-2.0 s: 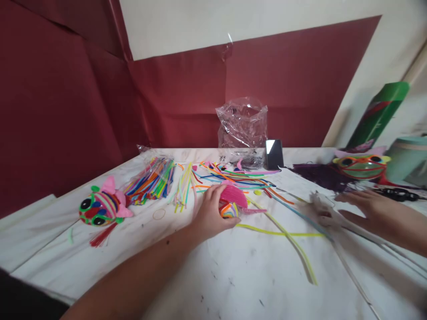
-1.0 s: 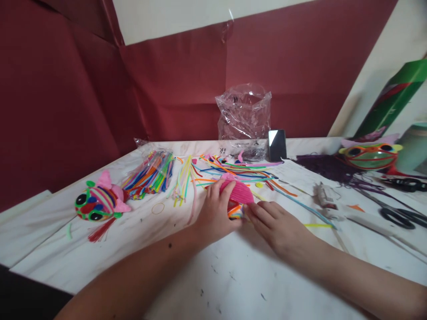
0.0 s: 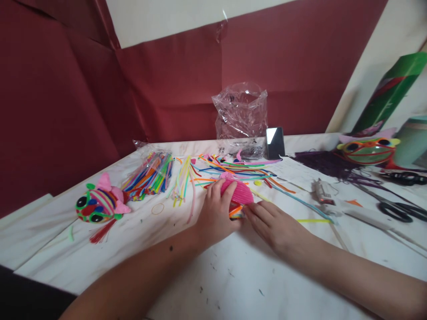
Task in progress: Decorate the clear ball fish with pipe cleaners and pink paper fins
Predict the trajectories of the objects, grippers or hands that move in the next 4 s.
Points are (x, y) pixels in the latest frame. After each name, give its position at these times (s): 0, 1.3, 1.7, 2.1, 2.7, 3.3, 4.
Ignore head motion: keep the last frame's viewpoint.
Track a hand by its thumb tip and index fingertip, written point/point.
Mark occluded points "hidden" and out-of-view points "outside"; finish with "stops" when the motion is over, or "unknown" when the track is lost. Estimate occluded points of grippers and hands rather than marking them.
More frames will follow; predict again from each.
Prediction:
clear ball fish with pink fins: (238, 197) (232, 194) (238, 198) (238, 198) (238, 197) (234, 200) (226, 193)
long yellow pipe cleaner: (310, 221) (270, 221) (307, 218) (306, 218) (305, 218) (301, 220) (275, 212)
left hand: (239, 214)/(236, 184) (239, 213)/(224, 179) (241, 215)/(232, 183) (237, 215)/(233, 183) (237, 214)/(230, 182) (230, 200)/(230, 185) (219, 183)/(214, 181)
right hand: (255, 223)/(242, 214) (275, 175)/(278, 189) (253, 217)/(242, 216) (253, 216)/(239, 210) (252, 219)/(236, 208) (248, 227)/(228, 209) (245, 235)/(252, 243)

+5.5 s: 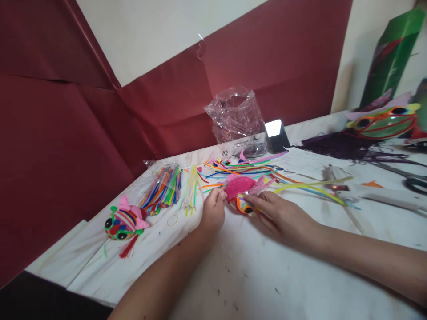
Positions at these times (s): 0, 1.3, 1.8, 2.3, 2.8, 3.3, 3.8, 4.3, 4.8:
clear ball fish with pink fins: (241, 194) (242, 188) (240, 189) (239, 189) (240, 188) (244, 182) (246, 181) (240, 198) (238, 200)
long yellow pipe cleaner: (300, 186) (301, 182) (296, 182) (295, 185) (284, 193) (286, 192) (293, 194) (296, 198) (320, 208)
left hand: (225, 191)/(228, 195) (218, 189)/(221, 197) (214, 188)/(215, 195) (222, 188)/(217, 185) (223, 184)/(218, 180) (237, 181)/(230, 174) (241, 175)/(237, 171) (238, 197)/(225, 187) (240, 198)/(227, 186)
right hand: (257, 211)/(243, 199) (258, 210)/(242, 197) (257, 210)/(242, 196) (258, 209)/(245, 200) (259, 213)/(256, 215) (264, 204)/(256, 197) (262, 191)/(258, 189) (255, 200)/(258, 200) (252, 207)/(255, 207)

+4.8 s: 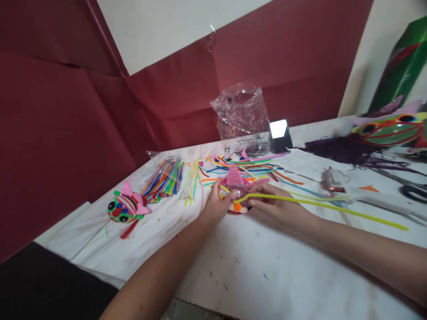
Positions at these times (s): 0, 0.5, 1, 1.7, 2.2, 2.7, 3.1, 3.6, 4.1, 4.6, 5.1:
clear ball fish with pink fins: (236, 193) (238, 192) (241, 192) (243, 192) (239, 189) (233, 183) (226, 181) (235, 188) stops
long yellow pipe cleaner: (314, 204) (320, 217) (324, 227) (330, 221) (322, 199) (283, 166) (270, 153) (288, 196) (294, 195) (290, 200) (294, 190)
left hand: (239, 191)/(227, 179) (244, 195)/(229, 179) (241, 203)/(229, 179) (247, 206)/(230, 176) (239, 199)/(228, 176) (226, 188)/(222, 184) (221, 186)/(217, 186) (236, 201)/(219, 179) (237, 202)/(219, 178) (237, 201)/(220, 179) (241, 200)/(223, 179)
right hand: (249, 199)/(252, 200) (250, 202)/(248, 203) (252, 200)/(251, 204) (255, 197)/(254, 202) (252, 194)/(251, 186) (251, 198)/(251, 199) (249, 210)/(250, 213) (246, 203)/(241, 194) (246, 205)/(241, 190) (246, 206)/(243, 196) (248, 198)/(245, 197)

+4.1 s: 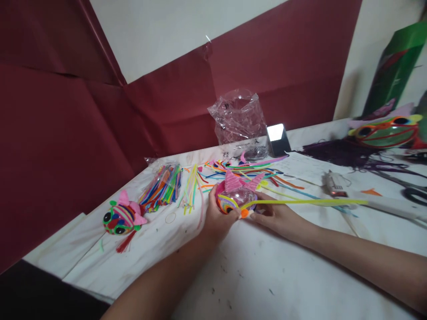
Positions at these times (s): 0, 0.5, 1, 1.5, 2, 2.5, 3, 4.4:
clear ball fish with pink fins: (238, 196) (237, 196) (239, 197) (239, 200) (239, 202) (238, 201) (238, 200) (243, 203)
long yellow pipe cleaner: (297, 202) (292, 208) (297, 197) (287, 188) (290, 185) (281, 176) (280, 182) (314, 186)
left hand: (239, 211)/(219, 185) (238, 209)/(220, 186) (242, 209)/(223, 186) (240, 203)/(227, 186) (241, 208)/(223, 186) (236, 207)/(223, 187) (237, 206)/(224, 187) (242, 209)/(228, 188)
right hand: (248, 214)/(241, 197) (248, 214)/(244, 203) (249, 206)/(247, 205) (248, 203)/(249, 208) (247, 204)/(246, 204) (255, 198)/(258, 203) (251, 199)/(258, 209) (261, 205)/(253, 209)

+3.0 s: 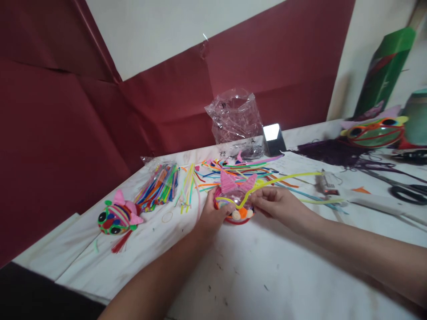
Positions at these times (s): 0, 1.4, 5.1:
long yellow pipe cleaner: (275, 180) (307, 184) (276, 192)
white hot glue gun: (339, 192) (339, 192) (292, 217)
left hand: (233, 205)/(221, 185) (238, 207)/(225, 187) (232, 212)/(232, 194)
right hand: (247, 198)/(254, 207) (257, 203)/(249, 208) (283, 227)/(280, 220)

